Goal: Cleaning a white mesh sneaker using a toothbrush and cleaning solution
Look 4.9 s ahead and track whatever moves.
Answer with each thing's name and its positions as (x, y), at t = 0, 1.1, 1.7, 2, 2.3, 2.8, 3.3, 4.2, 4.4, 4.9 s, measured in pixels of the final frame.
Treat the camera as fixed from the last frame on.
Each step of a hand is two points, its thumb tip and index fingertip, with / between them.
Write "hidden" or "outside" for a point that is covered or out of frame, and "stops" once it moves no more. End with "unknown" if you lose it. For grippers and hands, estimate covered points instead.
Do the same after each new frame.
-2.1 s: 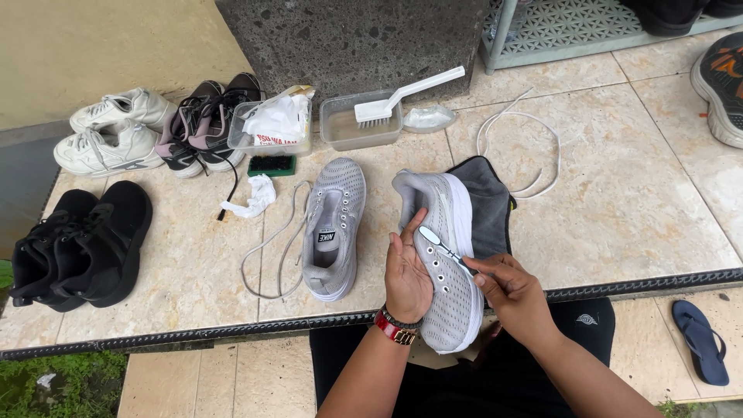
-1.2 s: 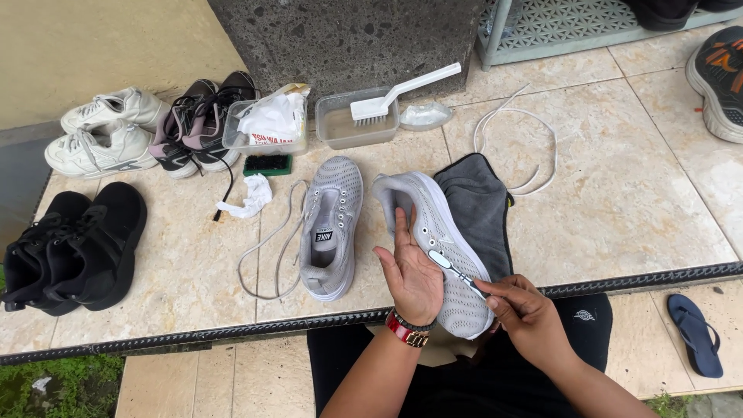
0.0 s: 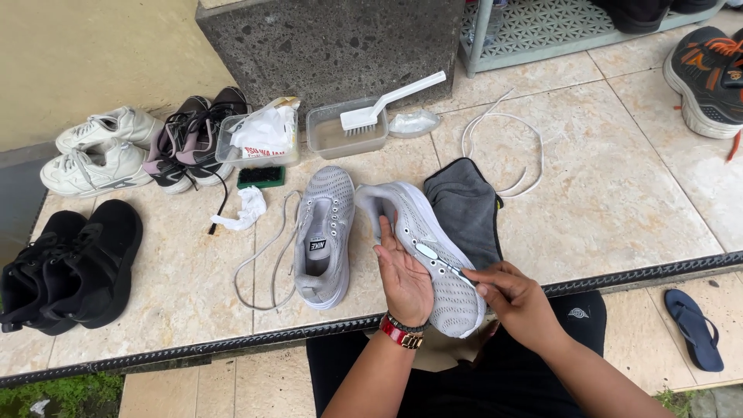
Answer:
light gray mesh Nike sneaker: (432, 255) (436, 247) (453, 247) (451, 249) (451, 247) (449, 238) (438, 216) (430, 204) stops
white and blue toothbrush: (450, 267) (474, 227) (503, 217) (558, 232) (470, 189) (471, 161) (485, 134) (440, 251) (439, 245) (435, 242)
left hand: (375, 250)/(384, 217) (398, 234)/(393, 194) (400, 247)/(402, 224) (445, 333)/(408, 267) (459, 345)/(405, 273) (435, 313)/(398, 255) (423, 271)/(376, 227) (414, 261)/(365, 234) stops
right hand: (480, 288)/(465, 271) (501, 248)/(494, 232) (511, 238)/(509, 221) (504, 227)/(501, 215) (475, 206)/(465, 200) (474, 195)/(474, 196) (475, 168)/(487, 152) (455, 255)/(451, 251) (454, 248)/(450, 245) (450, 248)/(446, 245)

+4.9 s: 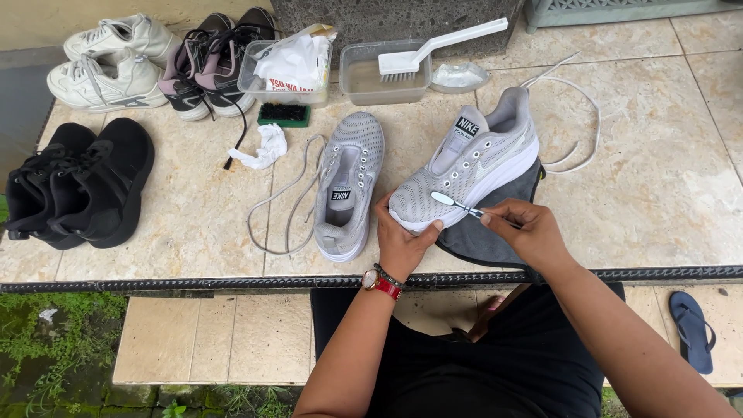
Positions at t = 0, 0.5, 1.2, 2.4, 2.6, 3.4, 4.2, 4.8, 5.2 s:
light gray mesh Nike sneaker: (470, 165) (469, 163) (469, 162) (468, 161) (468, 163) (469, 166) (488, 170) (482, 170) (480, 169)
white and blue toothbrush: (469, 210) (467, 210) (469, 208) (475, 211) (508, 192) (505, 163) (501, 211) (519, 180) (512, 177)
left hand: (442, 224)/(394, 195) (443, 224)/(394, 196) (441, 222)/(392, 196) (440, 219)/(391, 194) (439, 219)/(390, 193) (440, 218)/(391, 192) (459, 205)/(451, 184) (464, 197)/(462, 184) (463, 199)/(464, 186)
right hand: (484, 219)/(481, 215) (480, 217)/(478, 213) (481, 214)/(478, 209) (487, 216)/(485, 213) (516, 207)/(509, 205) (518, 179)/(513, 174) (513, 225)/(506, 219) (539, 181)/(543, 176) (528, 180)/(531, 170)

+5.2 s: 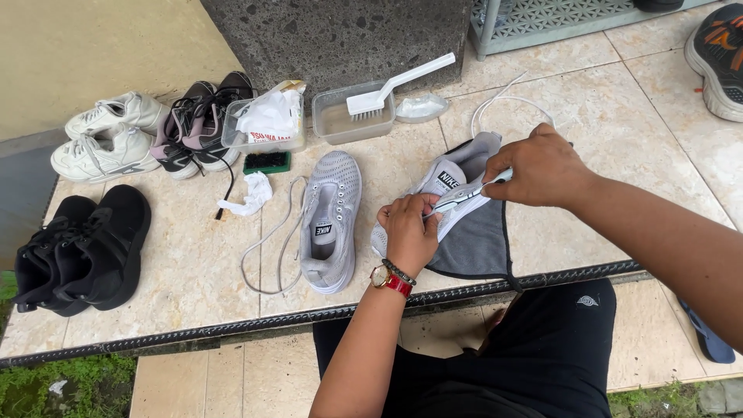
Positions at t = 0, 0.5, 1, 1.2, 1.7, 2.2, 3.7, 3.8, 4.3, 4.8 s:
light gray mesh Nike sneaker: (447, 188) (447, 189) (446, 189) (444, 188) (446, 191) (447, 191) (456, 186) (459, 190) (444, 197) (435, 199)
white and blue toothbrush: (474, 192) (478, 182) (477, 188) (470, 197) (476, 189) (477, 183) (531, 209) (527, 208) (525, 214) (479, 107)
left hand: (436, 217)/(434, 205) (435, 218)/(434, 204) (432, 222)/(439, 203) (434, 221)/(437, 201) (433, 219)/(436, 201) (434, 220)/(437, 201) (433, 177)/(432, 179) (443, 190)/(439, 189) (481, 190)/(479, 176) (478, 187)/(476, 177)
right hand: (488, 192)/(490, 183) (491, 185)/(496, 171) (487, 188)/(491, 176) (483, 199)/(486, 187) (489, 189)/(495, 180) (492, 182)/(497, 173) (536, 223)/(526, 210) (532, 226)/(523, 213) (531, 229)/(519, 217) (498, 125)/(491, 109)

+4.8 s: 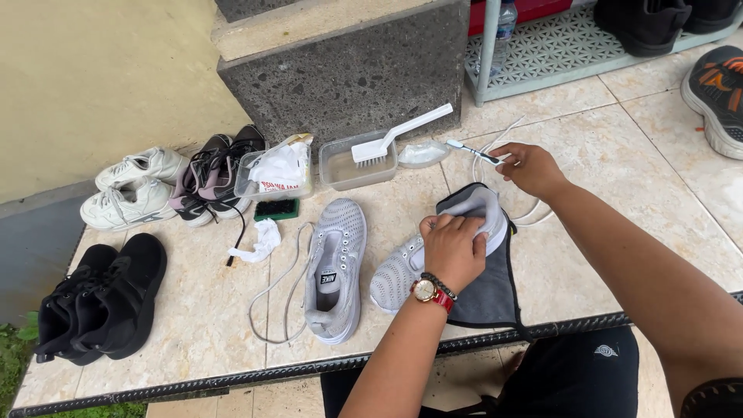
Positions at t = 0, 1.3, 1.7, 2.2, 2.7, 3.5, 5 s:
white and blue toothbrush: (481, 154) (459, 149) (529, 196) (465, 158) (442, 151) (540, 188) (485, 287)
left hand: (483, 235)/(481, 224) (482, 234)/(481, 222) (476, 239)/(476, 221) (487, 254)/(491, 236) (485, 253)/(491, 233) (468, 241)/(470, 223) (400, 262)/(411, 249)
right hand: (500, 171)/(493, 156) (479, 156)/(472, 148) (538, 211)/(528, 196) (481, 169)/(472, 157) (462, 158)/(454, 152) (550, 206)/(538, 190) (501, 312)/(492, 289)

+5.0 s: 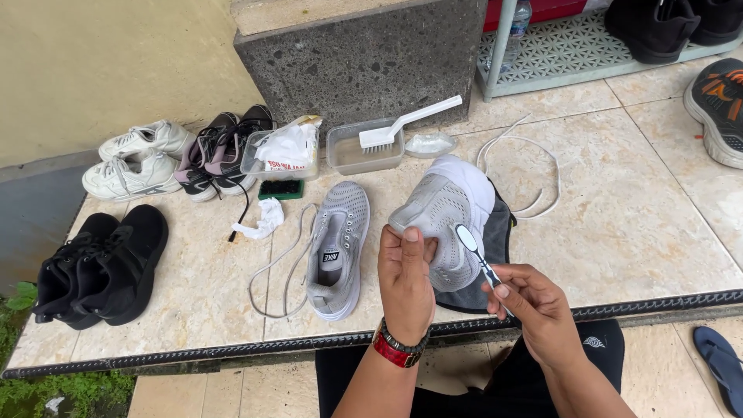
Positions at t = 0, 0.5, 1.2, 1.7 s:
light gray mesh Nike sneaker: (447, 218) (444, 232) stops
white and blue toothbrush: (485, 267) (477, 267) (478, 274) (487, 283)
left hand: (411, 233)/(421, 223) (409, 245)/(418, 231) (422, 263)/(419, 233) (421, 265)/(421, 242)

